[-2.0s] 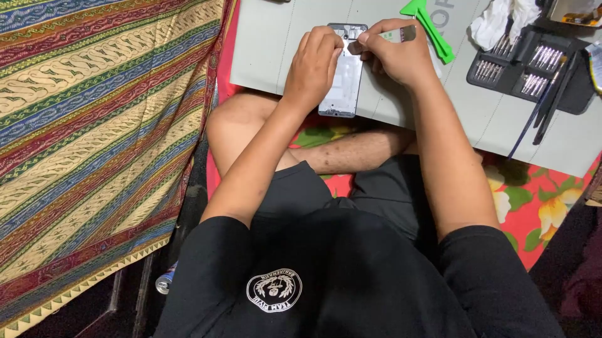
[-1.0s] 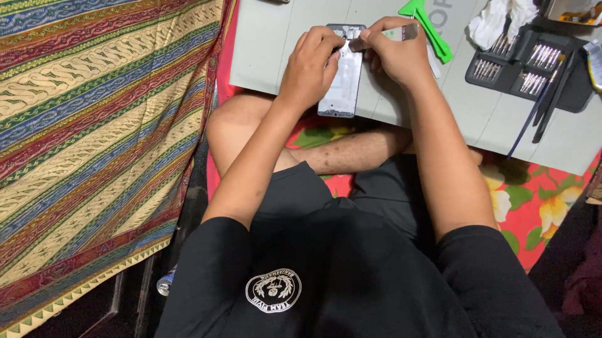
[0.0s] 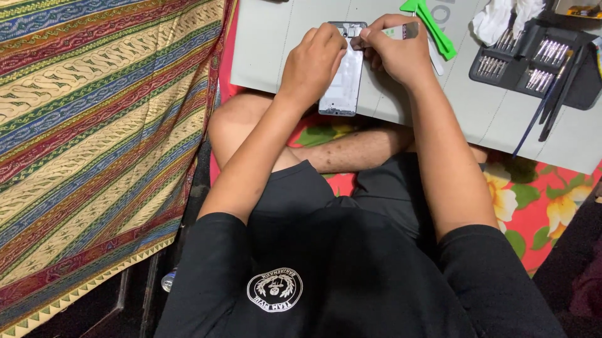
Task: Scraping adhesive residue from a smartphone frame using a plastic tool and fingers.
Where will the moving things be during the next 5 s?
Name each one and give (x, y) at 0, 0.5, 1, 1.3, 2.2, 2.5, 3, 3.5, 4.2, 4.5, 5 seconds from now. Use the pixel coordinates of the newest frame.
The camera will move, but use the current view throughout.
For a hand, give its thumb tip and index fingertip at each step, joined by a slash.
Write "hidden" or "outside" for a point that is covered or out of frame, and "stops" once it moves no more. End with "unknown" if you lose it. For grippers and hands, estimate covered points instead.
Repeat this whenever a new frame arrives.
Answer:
flat metal pry tool with green label: (385, 36) (384, 36) (383, 38) (381, 37) (368, 56) (371, 56) (370, 49) (362, 49) (361, 46) (365, 41) (361, 45)
left hand: (339, 51)/(339, 45) (338, 49)/(337, 43) (341, 54)/(339, 49) (339, 55)/(336, 47) (327, 47)/(325, 43) (326, 49)/(329, 30) (326, 49)/(328, 39) (323, 54)/(325, 47) (325, 58)/(324, 47) (323, 57)/(322, 47) outside
right hand: (366, 31)/(363, 40) (365, 32)/(362, 41) (366, 33)/(361, 41) (365, 33)/(362, 41) (352, 51)/(353, 51) (354, 49)/(354, 49) (351, 44)/(350, 44) (348, 43)/(347, 42) (346, 42)/(344, 42) (348, 38)/(346, 45) (346, 43)/(348, 43)

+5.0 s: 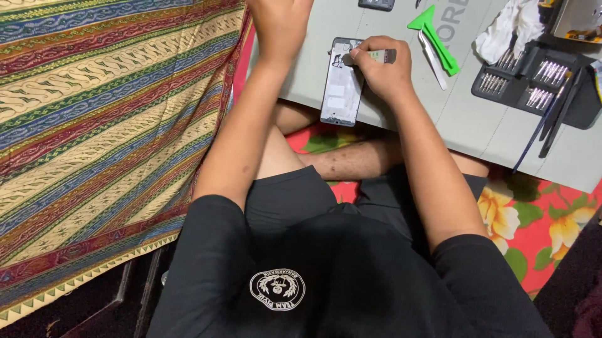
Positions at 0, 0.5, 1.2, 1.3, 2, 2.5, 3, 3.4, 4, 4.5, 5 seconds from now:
flat metal pry tool with green label: (370, 57) (372, 59) (373, 61) (374, 60) (372, 63) (370, 53) (371, 47) (372, 46) (373, 45) (383, 43) (385, 44)
left hand: outside outside (325, 45)/(325, 44) (324, 24)/(321, 25) (334, 67)/(339, 55) (335, 67)/(328, 39) (334, 66)/(329, 43) (335, 66)/(331, 43) (335, 66)/(331, 44) (339, 49)/(339, 47) (341, 47)/(336, 44)
right hand: (356, 55)/(357, 55) (358, 57)/(356, 55) (360, 57)/(358, 58) (360, 57)/(358, 57) (356, 57)/(356, 56) (357, 49)/(358, 48) (354, 46)/(352, 46) (357, 43)/(353, 46) (356, 43)/(352, 47) (367, 36)/(360, 40) (369, 36)/(363, 40)

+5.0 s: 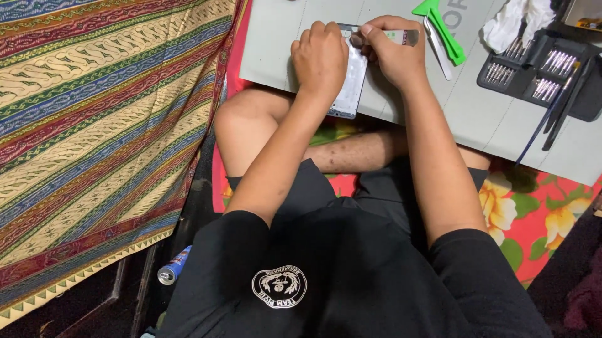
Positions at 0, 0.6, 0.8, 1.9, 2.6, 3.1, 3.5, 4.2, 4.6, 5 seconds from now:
flat metal pry tool with green label: (385, 38) (370, 74) (364, 82) (359, 85) (357, 84) (354, 83) (352, 87) stops
left hand: (338, 40)/(333, 37) (335, 64)/(337, 43) (333, 65)/(338, 44) stops
right hand: (368, 29)/(361, 33) (354, 75)/(356, 60) (349, 77)/(350, 67) (343, 74)/(347, 73) (342, 73)/(344, 70) (340, 70)/(342, 61) (340, 82)/(341, 65) (341, 76)/(338, 64) stops

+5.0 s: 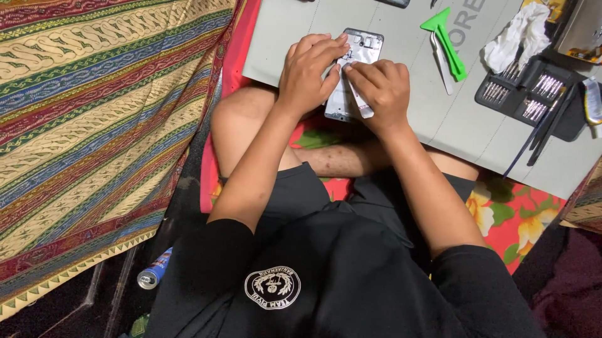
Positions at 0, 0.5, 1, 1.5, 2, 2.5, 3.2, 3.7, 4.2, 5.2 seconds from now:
silver smartphone frame: (354, 76) (352, 75) (363, 82) stops
left hand: (335, 68)/(347, 48) (336, 67)/(346, 48) (346, 81)/(352, 56) (349, 83)/(353, 59) (346, 84)/(352, 62) stops
right hand: (350, 80)/(348, 65) (350, 80)/(346, 63) (362, 93)/(362, 86) (358, 92)/(359, 84) (358, 89)/(360, 85) (359, 92)/(361, 90) (353, 92)/(354, 88) stops

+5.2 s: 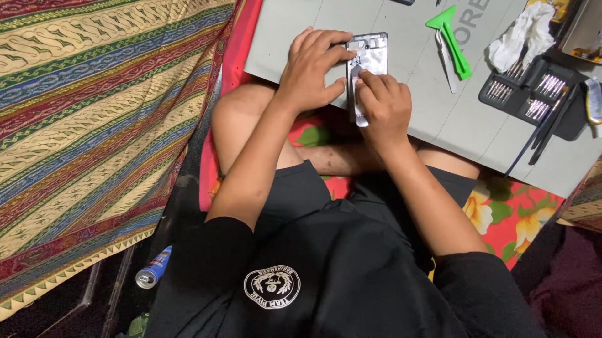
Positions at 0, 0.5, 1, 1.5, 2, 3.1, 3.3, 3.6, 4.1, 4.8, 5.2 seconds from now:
flat metal pry tool with green label: (358, 97) (358, 95) (360, 94) (365, 99) (364, 94) (364, 94) (366, 92) (363, 91) (386, 84) (392, 68) (385, 73)
left hand: (345, 80)/(351, 58) (346, 72)/(351, 59) (346, 72)/(351, 59) (346, 72)/(350, 59) (344, 72)/(348, 61) (343, 74)/(347, 61) (343, 73)/(347, 61) (344, 74)/(348, 61) (344, 74)/(347, 61) (349, 62)/(345, 56) (343, 59)/(342, 54)
right hand: (356, 90)/(357, 81) (356, 87)/(357, 79) (358, 88)/(360, 80) (361, 85)/(363, 84) (362, 82)/(363, 84) (361, 81)/(363, 84) (362, 83)/(363, 83) (361, 81)/(362, 81) (377, 78)/(383, 75) (383, 68)/(387, 66) (375, 74)/(378, 70)

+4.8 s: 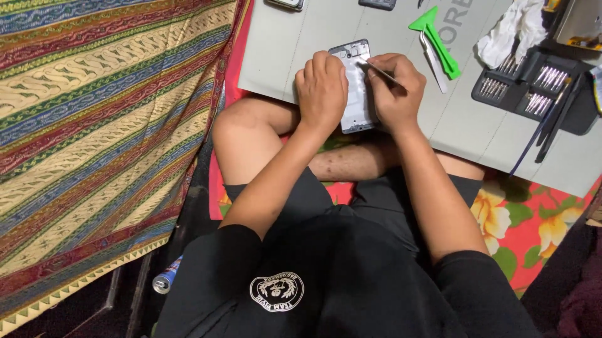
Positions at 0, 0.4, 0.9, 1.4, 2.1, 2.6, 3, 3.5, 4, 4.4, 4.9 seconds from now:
silver smartphone frame: (355, 86) (356, 85) (355, 86) (354, 86) (355, 87) (355, 87) (354, 87) (353, 86) (348, 83) (344, 79) (352, 84)
flat metal pry tool with green label: (382, 74) (376, 79) (382, 61) (379, 61) (375, 63) (377, 68) (375, 67) (383, 67) (411, 67) (403, 98) (387, 109)
left hand: (343, 70)/(337, 64) (336, 67)/(334, 62) (342, 73)/(341, 67) (339, 72)/(337, 66) (335, 75)/(333, 67) (335, 74)/(333, 66) (334, 73)/(334, 67) (339, 70)/(339, 64) (344, 56)/(342, 48) (362, 55)/(363, 50) (370, 62)/(373, 53)
right hand: (374, 74)/(376, 72) (366, 80)/(369, 77) (374, 61)/(368, 60) (371, 58)/(365, 62) (364, 58)/(361, 66) (369, 61)/(366, 70) (364, 61)/(365, 64) (373, 60)/(369, 62) (405, 63)/(407, 41) (390, 91)/(398, 67) (376, 104)/(379, 87)

